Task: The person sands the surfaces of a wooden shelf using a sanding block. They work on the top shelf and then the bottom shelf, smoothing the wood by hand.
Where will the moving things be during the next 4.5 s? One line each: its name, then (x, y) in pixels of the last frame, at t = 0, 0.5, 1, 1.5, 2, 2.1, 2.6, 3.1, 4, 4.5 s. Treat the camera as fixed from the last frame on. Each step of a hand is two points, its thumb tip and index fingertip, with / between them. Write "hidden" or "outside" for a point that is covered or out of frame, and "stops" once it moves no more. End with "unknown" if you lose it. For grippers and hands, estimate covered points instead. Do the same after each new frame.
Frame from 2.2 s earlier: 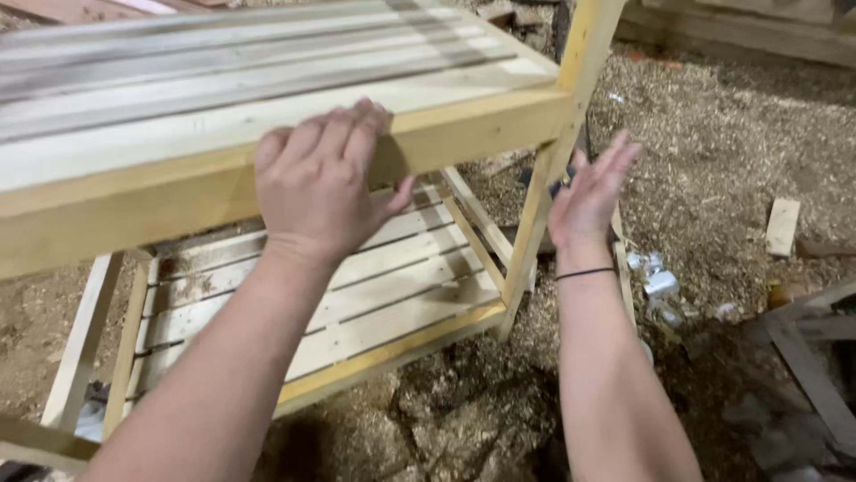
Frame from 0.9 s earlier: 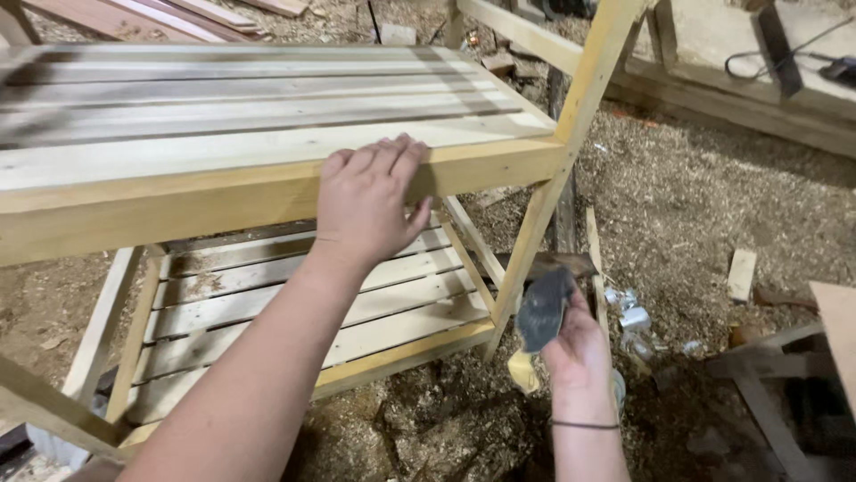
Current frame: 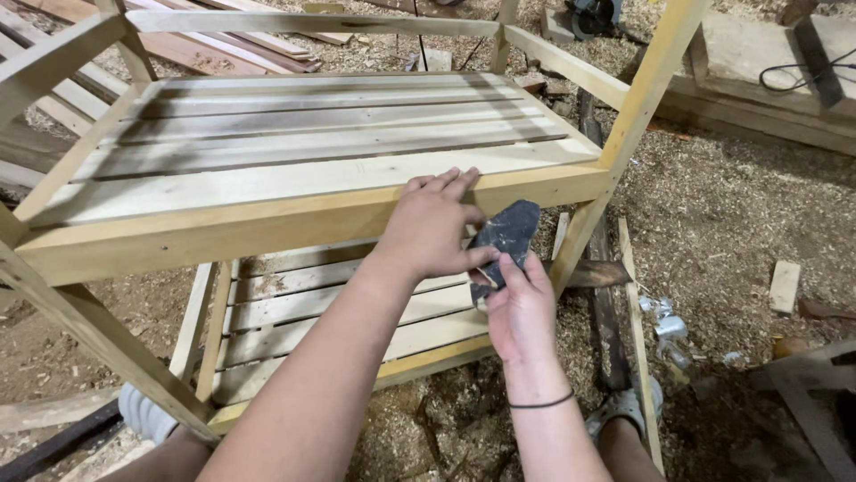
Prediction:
dark sandpaper piece with yellow backing: (504, 241) (490, 155) (482, 152) (487, 162) (481, 135) (482, 130) (355, 285) (269, 358) (387, 330) (323, 336)
left hand: (490, 258)/(479, 221) (443, 216)/(442, 183) (168, 242)/(116, 216) (96, 246)/(53, 234) (101, 238)/(108, 240) (100, 223)/(106, 231) (154, 269)/(138, 272) (155, 284)/(139, 278) (187, 314)/(176, 310) (130, 323)/(174, 329)
right hand: (506, 248)/(500, 229) (500, 162)/(498, 165) (493, 155)/(501, 146) (491, 161)/(501, 154) (493, 148)/(492, 132) (493, 143)/(489, 124) (358, 285)/(356, 280) (283, 354)/(273, 339) (367, 343)/(372, 329) (313, 352)/(319, 318)

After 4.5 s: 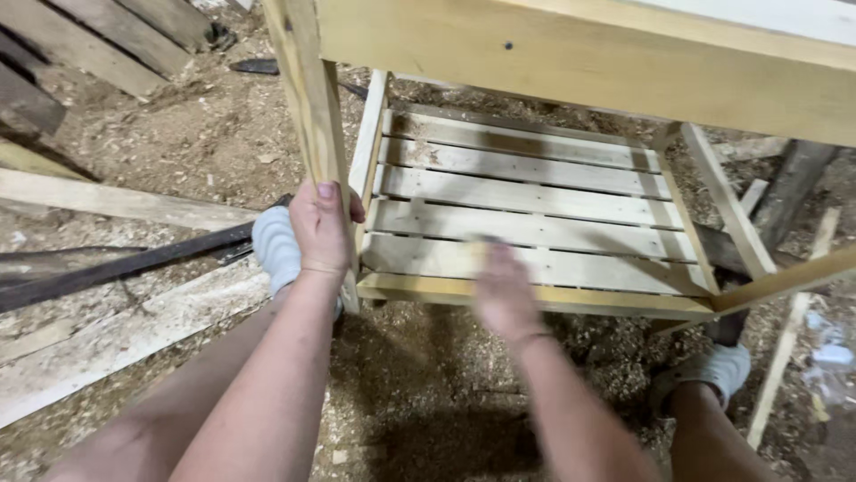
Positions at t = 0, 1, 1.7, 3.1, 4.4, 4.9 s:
dark sandpaper piece with yellow backing: (487, 252) (447, 254) (515, 253) (573, 246) (604, 251) (662, 285)
left hand: (324, 180)/(348, 196) (328, 168)/(345, 182) (308, 172)/(329, 185) (466, 298)/(488, 234) (465, 307)/(482, 238) (467, 310)/(483, 239)
right hand: (473, 265)/(484, 228) (398, 284)/(431, 244) (487, 286)/(494, 283) (552, 266)/(581, 245) (569, 287)/(582, 248) (624, 298)/(642, 295)

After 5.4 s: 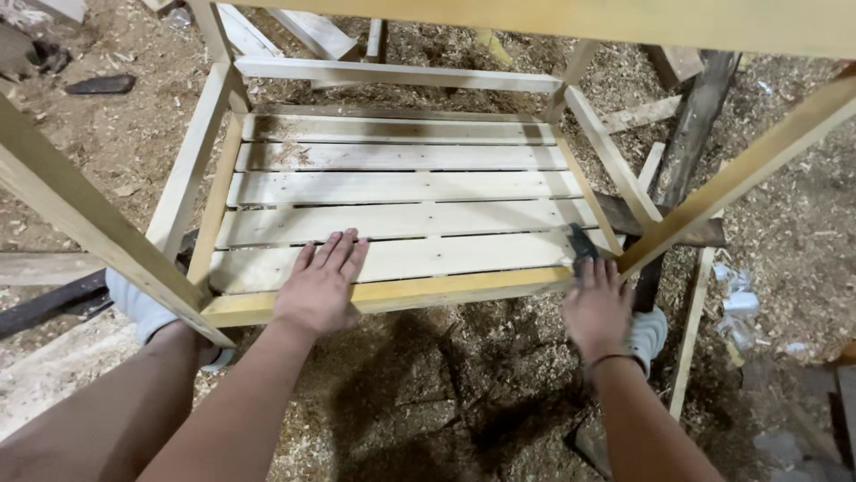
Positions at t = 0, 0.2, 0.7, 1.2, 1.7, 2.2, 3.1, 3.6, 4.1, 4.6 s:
dark sandpaper piece with yellow backing: (584, 250) (423, 258) (547, 242) (578, 239) (566, 231) (433, 195) (427, 257) (442, 253) (452, 264) (451, 261)
left hand: (354, 321)/(365, 240) (352, 320)/(362, 244) (358, 322)/(362, 242) (357, 324)/(364, 241) (385, 319)/(363, 232) (391, 316)/(366, 230) (388, 307)/(365, 223) (386, 307)/(365, 221) (384, 314)/(366, 230) (384, 318)/(367, 232)
right hand: (580, 264)/(592, 232) (404, 301)/(440, 268) (508, 258)/(540, 253) (552, 250)/(584, 240) (534, 252)/(575, 227) (417, 244)/(436, 211) (473, 263)/(463, 256) (466, 236)/(457, 220) (438, 303)/(438, 262) (407, 301)/(430, 249)

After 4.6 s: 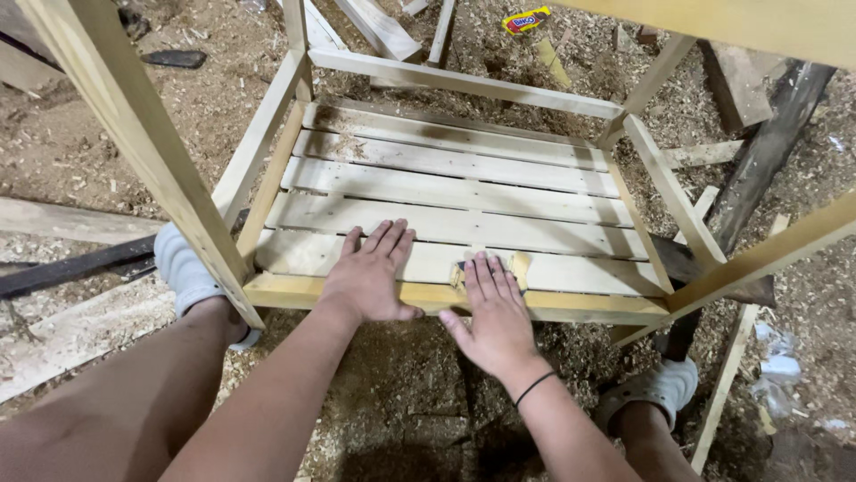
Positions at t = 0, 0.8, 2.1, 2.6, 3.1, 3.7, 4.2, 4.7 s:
dark sandpaper piece with yellow backing: (490, 272) (628, 278) (502, 228) (585, 244) (630, 243) (614, 241) (635, 248) (653, 249)
right hand: (440, 305)/(469, 257) (589, 286)/(597, 262) (442, 239)/(462, 225) (507, 238)/(542, 225) (572, 237)/(595, 228) (552, 259)/(554, 257) (578, 268)/(589, 264) (607, 249)/(633, 249)

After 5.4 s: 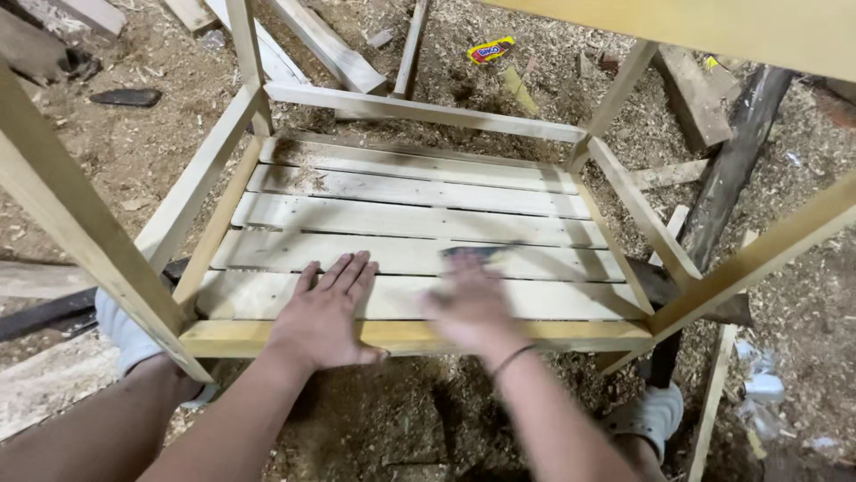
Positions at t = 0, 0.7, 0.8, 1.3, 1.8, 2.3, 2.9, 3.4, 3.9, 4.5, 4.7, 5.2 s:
dark sandpaper piece with yellow backing: (473, 254) (518, 254) (608, 270) (521, 246) (450, 271) (428, 283) (469, 297) (424, 302) (484, 275) (481, 296) (461, 304) (424, 304)
left hand: (385, 358)/(369, 264) (389, 359)/(373, 261) (391, 359)/(375, 260) (383, 357)/(374, 258) (386, 352)/(376, 260) (364, 359)/(373, 255) (389, 350)/(377, 253) (387, 353)/(378, 256) (386, 350)/(374, 261) (387, 365)/(376, 268) stops
right hand: (428, 291)/(461, 264) (463, 290)/(483, 250) (519, 274)/(541, 247) (481, 272)/(482, 276) (406, 322)/(423, 286) (355, 345)/(398, 291) (485, 272)/(472, 265) (411, 325)/(433, 276) (445, 292)/(480, 266) (443, 322)/(483, 290) (434, 336)/(453, 297) (393, 347)/(415, 304)

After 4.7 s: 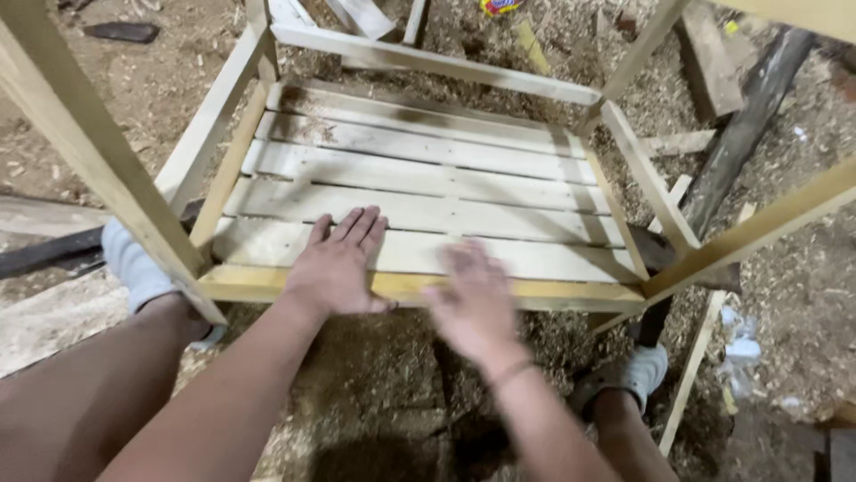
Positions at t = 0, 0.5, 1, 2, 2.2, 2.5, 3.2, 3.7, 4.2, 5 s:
dark sandpaper piece with yellow backing: (463, 254) (427, 252) (421, 267) (459, 281) (616, 290) (477, 289) (630, 289) (619, 288) (486, 281) (603, 298)
left hand: (391, 311)/(381, 218) (393, 307)/(381, 217) (390, 311)/(378, 218) (391, 307)/(383, 213) (393, 307)/(383, 217) (413, 292)/(383, 214) (408, 267)/(386, 213) stops
right hand: (435, 282)/(455, 248) (395, 291)/(417, 252) (380, 312)/(422, 258) (419, 320)/(452, 279) (571, 293)/(592, 285) (447, 321)/(481, 283) (593, 297)/(623, 264) (582, 305)/(607, 266) (502, 306)/(484, 290) (607, 293)/(614, 284)

